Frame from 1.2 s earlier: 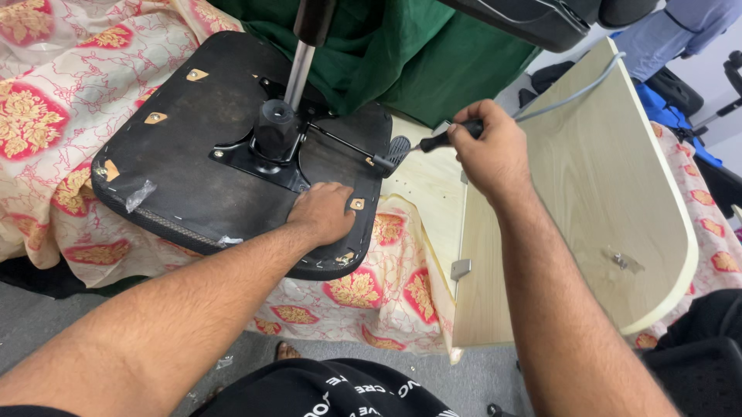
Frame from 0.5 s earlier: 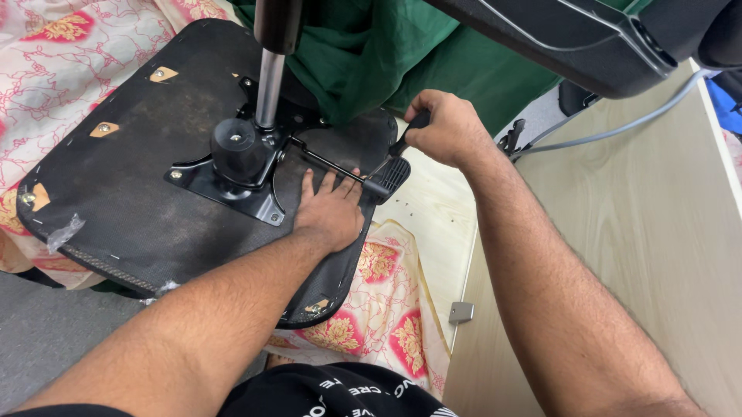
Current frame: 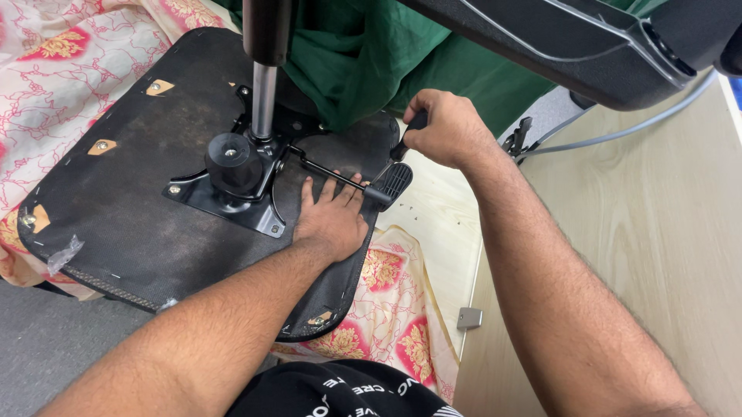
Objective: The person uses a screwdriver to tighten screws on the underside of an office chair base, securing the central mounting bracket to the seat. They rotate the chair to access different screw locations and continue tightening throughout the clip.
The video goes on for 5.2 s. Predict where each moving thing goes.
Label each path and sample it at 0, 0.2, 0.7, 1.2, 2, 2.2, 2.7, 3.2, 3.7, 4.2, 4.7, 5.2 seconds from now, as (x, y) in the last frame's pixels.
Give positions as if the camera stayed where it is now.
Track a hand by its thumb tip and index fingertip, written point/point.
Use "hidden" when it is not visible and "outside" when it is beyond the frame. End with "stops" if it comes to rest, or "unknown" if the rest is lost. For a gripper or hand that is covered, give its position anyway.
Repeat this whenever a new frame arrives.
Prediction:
black-handled screwdriver: (397, 153) (393, 150) (398, 154) (393, 159) (377, 197) (371, 261) (357, 344) (332, 322) (213, 305) (121, 202) (148, 143) (138, 148)
pink and cream floral cloth: (58, 93) (58, 93) (58, 93) (58, 93) (58, 93) (58, 93) (58, 93) (58, 93) (58, 93) (58, 93) outside outside
left hand: (357, 218)/(357, 185) (354, 215)/(355, 182) (355, 217)/(355, 184) (354, 217)/(355, 187) (347, 279)/(355, 246) (342, 328)/(352, 292) (317, 401)/(327, 362) (285, 374)/(292, 334) (156, 319)/(190, 285) (49, 184)/(54, 138) outside outside
right hand: (412, 141)/(413, 123) (409, 140)/(410, 122) (399, 129)/(421, 120) (398, 142)/(413, 134) (396, 193)/(412, 192) (369, 281)/(395, 275) (334, 365)/(345, 361) (309, 347)/(323, 343) (208, 329)/(218, 318) (122, 233)/(139, 218) (139, 175)/(165, 158) (144, 154)/(158, 140)

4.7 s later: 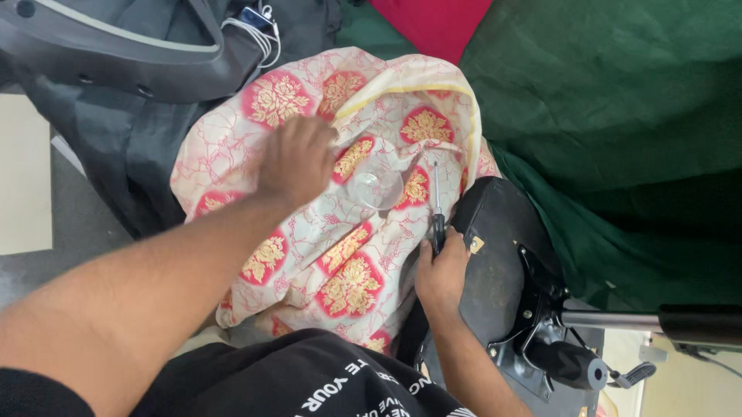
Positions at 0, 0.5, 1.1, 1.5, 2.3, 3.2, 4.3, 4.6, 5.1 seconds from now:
black-handled screwdriver: (438, 214) (391, 198) (349, 180) (349, 180) (389, 196) (511, 212) (581, 255) stops
black office chair: (556, 321) (556, 321) (556, 321) (556, 321) (556, 321) (557, 282) (560, 236) (571, 226) (624, 242)
pink and cream floral cloth: (330, 214) (310, 188) (251, 177) (275, 178) (309, 176) (387, 132) stops
left hand: (330, 156)/(330, 136) (302, 103)/(301, 87) unknown
right hand: (427, 243)/(447, 229) (397, 205)/(407, 192) (375, 106)/(396, 100) (367, 114)/(380, 100) (383, 186)/(405, 168) (492, 255)/(512, 234) (689, 159)/(722, 157) (678, 150)/(711, 148) (695, 220)/(678, 224)

